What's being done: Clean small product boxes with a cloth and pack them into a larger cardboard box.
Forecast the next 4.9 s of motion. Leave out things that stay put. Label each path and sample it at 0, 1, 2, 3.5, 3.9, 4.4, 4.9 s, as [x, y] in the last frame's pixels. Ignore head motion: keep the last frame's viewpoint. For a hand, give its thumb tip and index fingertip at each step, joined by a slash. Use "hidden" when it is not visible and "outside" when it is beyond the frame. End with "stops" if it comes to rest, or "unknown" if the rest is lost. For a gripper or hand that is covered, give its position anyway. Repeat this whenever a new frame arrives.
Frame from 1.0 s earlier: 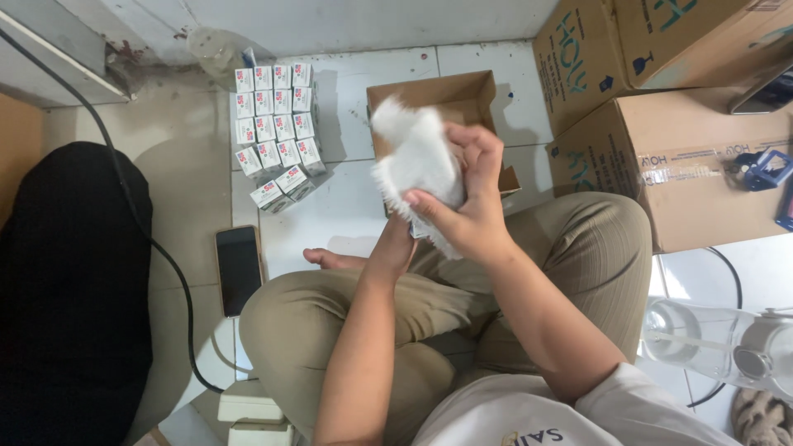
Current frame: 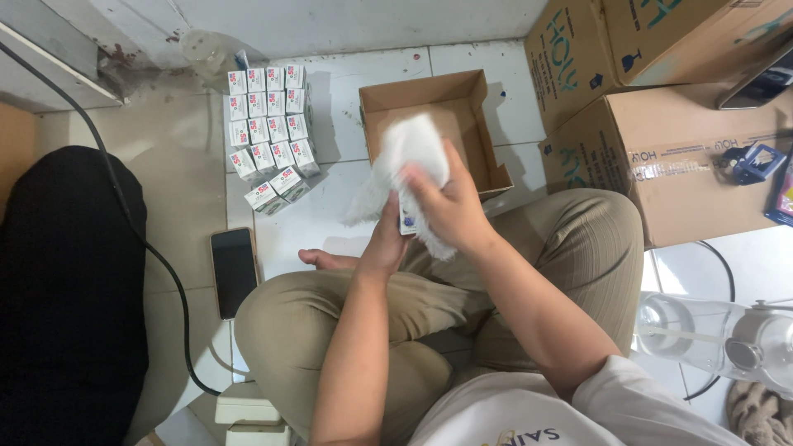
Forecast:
white fluffy cloth: [411, 159] [422, 153] [408, 155] [411, 153] [396, 181] [425, 141] [440, 141]
small white and green product box: [408, 212] [410, 203] [396, 198] [404, 200] [408, 198] [414, 195] [429, 196]
left hand: [391, 191]/[419, 183] [401, 188]/[424, 190] [374, 184]/[414, 179] [381, 189]/[421, 179] [384, 190]/[422, 180] [393, 195]/[433, 181] [409, 200]/[443, 195]
right hand: [398, 176]/[407, 160] [418, 166]/[418, 145] [417, 153]/[414, 155] [413, 160]/[416, 160] [383, 210]/[404, 148] [454, 155]/[436, 191] [476, 168]/[461, 203]

